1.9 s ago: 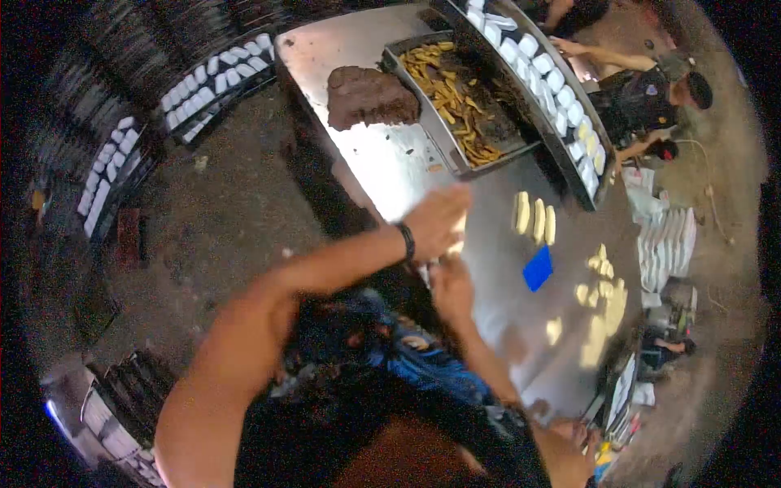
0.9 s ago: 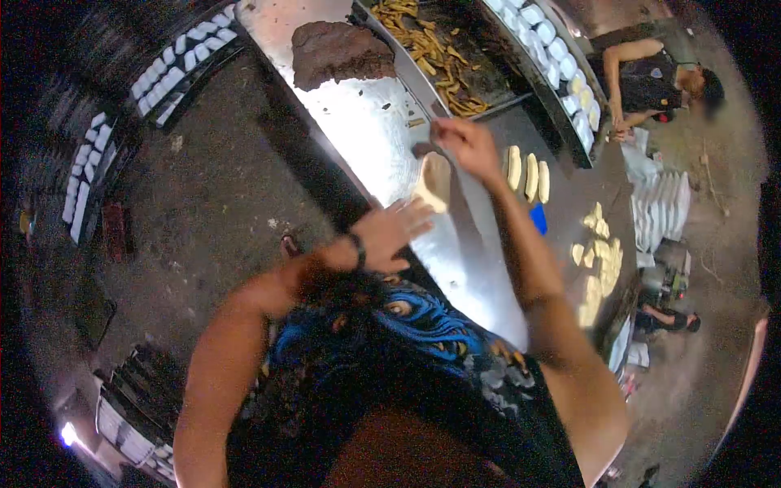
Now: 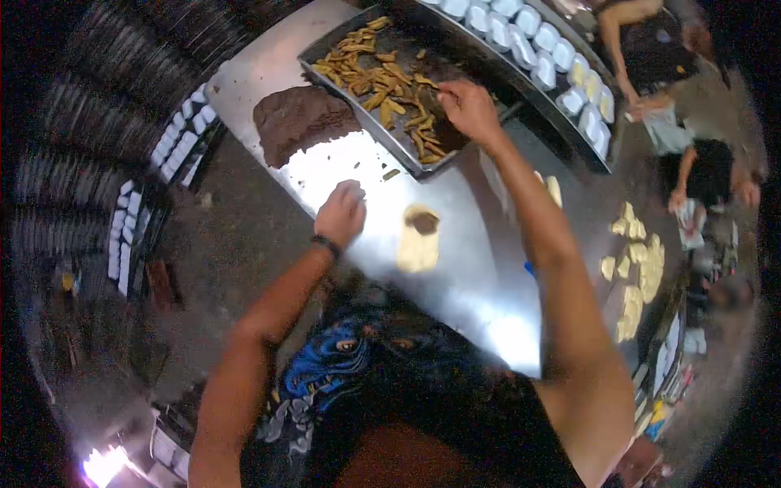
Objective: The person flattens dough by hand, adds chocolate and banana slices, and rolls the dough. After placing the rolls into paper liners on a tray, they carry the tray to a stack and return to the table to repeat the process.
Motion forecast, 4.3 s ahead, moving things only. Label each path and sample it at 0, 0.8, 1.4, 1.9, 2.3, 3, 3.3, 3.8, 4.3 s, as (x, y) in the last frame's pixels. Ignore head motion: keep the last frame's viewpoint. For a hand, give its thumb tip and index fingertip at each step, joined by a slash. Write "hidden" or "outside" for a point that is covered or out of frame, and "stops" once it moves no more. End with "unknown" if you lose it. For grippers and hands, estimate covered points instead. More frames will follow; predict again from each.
pale dough piece: (419, 240) (419, 240) (419, 240) (419, 241) (417, 243) (418, 266) (418, 270) (403, 288) (415, 257)
banana slices: hidden (425, 84) (433, 129) (417, 219) hidden hidden hidden hidden hidden
left hand: (363, 202)/(362, 194) (360, 205)/(359, 195) (367, 212)/(368, 198) (411, 220)/(413, 213) (406, 274)/(409, 257) (414, 314)/(412, 280) (402, 315)/(408, 283) (292, 296)/(295, 284) (315, 266)/(318, 260)
right hand: (442, 95)/(439, 86) (434, 85)/(431, 76) (442, 138)/(440, 124) (426, 223)/(425, 214) (432, 273)/(419, 256) (427, 300)/(415, 282) (420, 302)/(412, 287) (398, 293)/(402, 274) (406, 271)/(417, 242)

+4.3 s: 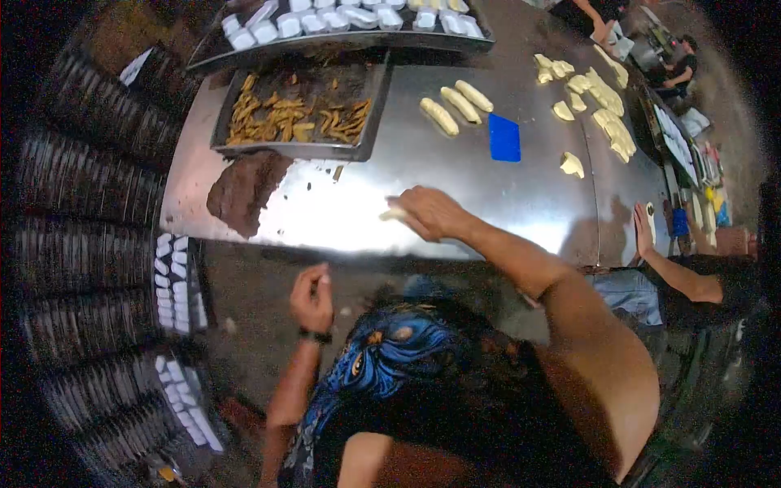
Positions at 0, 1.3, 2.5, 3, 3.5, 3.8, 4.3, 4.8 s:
pale dough piece: (397, 213) (426, 124) stops
pale dough piece: hidden (438, 132) (395, 210) (398, 208) (391, 207) stops
small chocolate piece: hidden hidden hidden (290, 180) (387, 199) stops
left hand: (325, 275)/(324, 270) (404, 107)/(420, 122) (411, 232)/(388, 196) (411, 233)/(392, 196) (419, 277)/(415, 256) (329, 215)/(325, 209) stops
right hand: (395, 227)/(388, 201) (445, 125)/(440, 122) (303, 182)/(289, 174) (291, 176)/(290, 174) (400, 205)/(389, 198) (343, 201)/(330, 174) (347, 112)/(335, 100) (348, 95)/(344, 92)

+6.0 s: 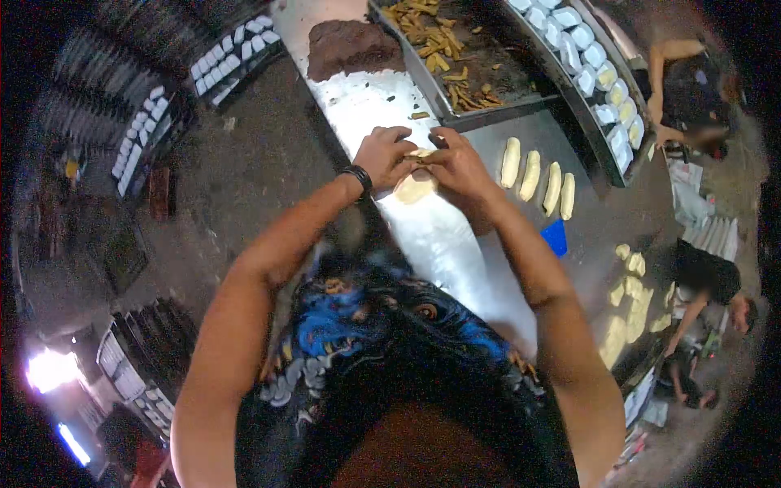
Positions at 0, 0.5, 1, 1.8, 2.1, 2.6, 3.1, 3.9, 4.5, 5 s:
pale dough piece: (416, 179) (416, 178) (412, 189) (406, 191) (404, 191) (496, 158) stops
pale dough piece: (562, 324) (562, 324) (562, 324) (562, 324) (562, 324) (562, 324) (558, 296) (323, 186) (430, 180) (423, 201)
left hand: (412, 164)/(413, 148) (401, 218)/(405, 188) (399, 224)/(404, 187) (286, 210)/(292, 203) (300, 184)/(308, 175) (393, 202)/(394, 197) (497, 225)/(493, 223) (298, 130)/(335, 153) (419, 209)/(444, 166) (407, 229)/(434, 190)
right hand: (429, 164)/(431, 155) (425, 204)/(416, 184) (417, 215)/(416, 190) (394, 182)/(408, 162) (394, 207)/(415, 178) (524, 217)/(536, 213) (553, 292)/(565, 288) (308, 156)/(309, 166) (401, 217)/(412, 216) (373, 74)/(373, 71)

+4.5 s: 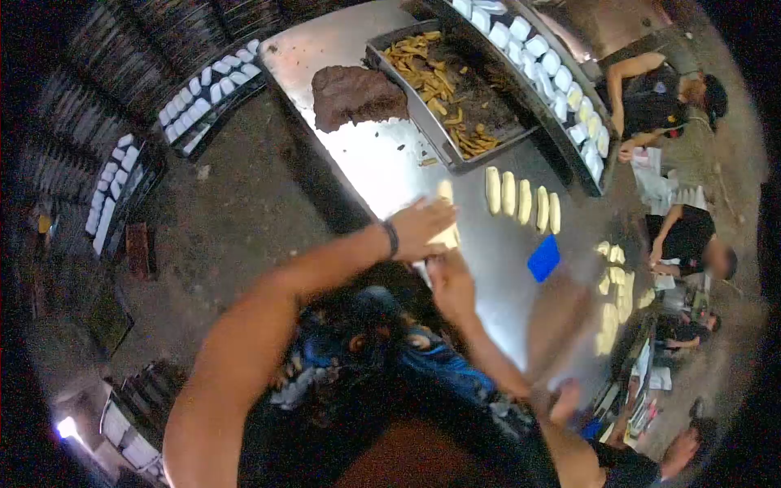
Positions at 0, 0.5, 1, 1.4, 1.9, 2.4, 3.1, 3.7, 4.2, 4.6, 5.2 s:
pale dough piece: (445, 220) (438, 238) (439, 230) (439, 230) (439, 230) (439, 230) (439, 230) (439, 230) (439, 230) (441, 229) (440, 235)
small chocolate piece: hidden hidden (429, 198) (440, 222) (440, 222) (440, 222) (440, 222) (440, 222) (440, 222) hidden hidden
banana slices: hidden hidden hidden hidden hidden hidden hidden hidden (446, 191) (444, 214) hidden
left hand: (440, 247)/(458, 207) (433, 267)/(448, 227) (420, 309)/(444, 270) (396, 252)/(398, 245) (395, 182)/(394, 175) (393, 179)/(392, 173) (396, 178)/(396, 175) (392, 179)/(392, 173) (397, 180)/(397, 170) (435, 220)/(437, 211) (438, 237)/(450, 216)
right hand: (433, 260)/(438, 256) (377, 120)/(375, 116) (445, 197)/(440, 178) (437, 168)/(447, 152) (481, 126)/(477, 116) (468, 108)/(466, 102) (454, 116)/(457, 110) (445, 114)/(451, 109) (458, 195)/(451, 184) (456, 195)/(451, 185) (453, 249)/(445, 228)

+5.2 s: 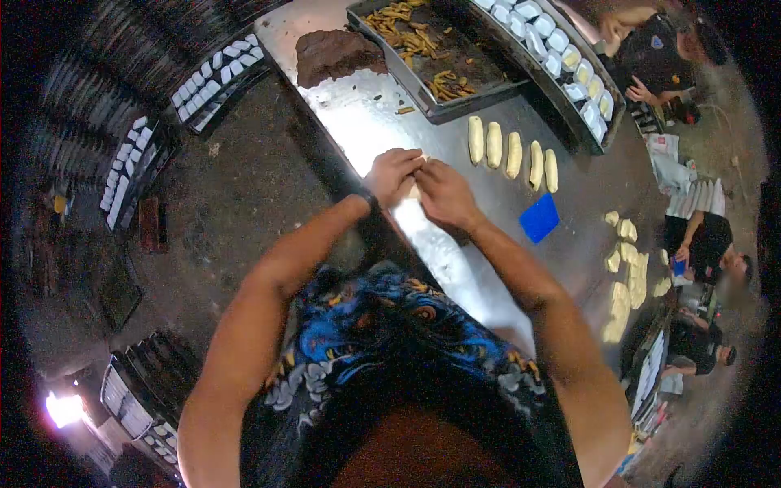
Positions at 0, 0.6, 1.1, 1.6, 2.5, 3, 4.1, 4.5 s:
pale dough piece: (416, 181) (417, 175) (415, 188) (415, 201) (400, 174) (466, 147) stops
pale dough piece: hidden hidden hidden hidden hidden hidden (507, 142) (367, 185)
left hand: (412, 180)/(423, 157) (409, 220)/(413, 185) (402, 245)/(405, 203) (400, 262)/(406, 219) (295, 171)/(301, 166) (429, 166)/(428, 165) (505, 100)/(505, 120) (344, 121)/(365, 156)
right hand: (427, 193)/(417, 169) (415, 211)/(412, 187) (413, 234)/(412, 206) (414, 246)/(414, 221) (393, 190)/(409, 146) (463, 192)/(470, 184) (514, 146)/(526, 141) (383, 146)/(370, 168)

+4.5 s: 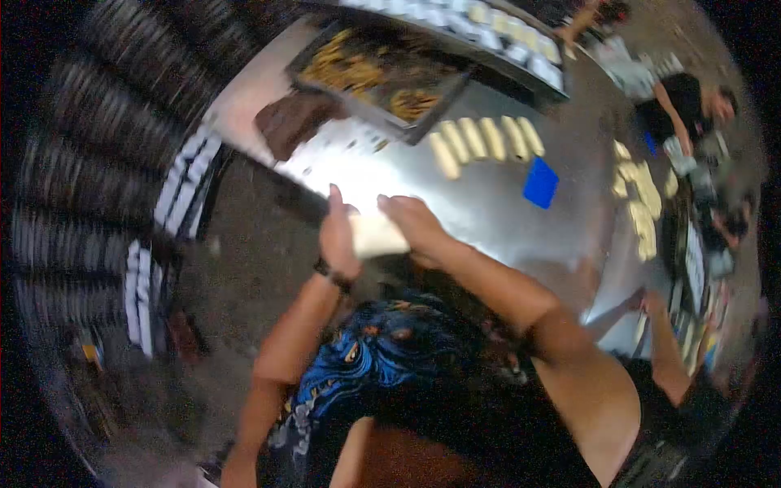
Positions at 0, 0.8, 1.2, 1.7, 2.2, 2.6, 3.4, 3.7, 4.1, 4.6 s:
pale dough piece: (378, 234) (402, 185) (417, 203) (411, 193) stops
small chocolate piece: hidden hidden hidden (369, 140) (393, 165) (410, 182) (410, 182) (410, 182) hidden hidden
banana slices: hidden hidden hidden hidden hidden hidden (405, 86) (399, 79) (398, 186) (406, 186)
left hand: (330, 188)/(363, 208) (416, 218)/(410, 174) (418, 233)/(410, 193) (427, 270)/(426, 224) (380, 234)/(380, 228) (352, 167)/(350, 164) (350, 168)/(347, 165) (351, 167)/(351, 163) (357, 173)/(356, 168) (390, 194)/(372, 171)
right hand: (377, 195)/(373, 218) (404, 207)/(414, 208) (301, 141)/(305, 139) (374, 138)/(366, 130) (369, 120)/(373, 101) (411, 85)/(403, 78) (409, 84)/(407, 78) (409, 84)/(408, 82) (408, 189)/(401, 182) (382, 136)/(375, 121)

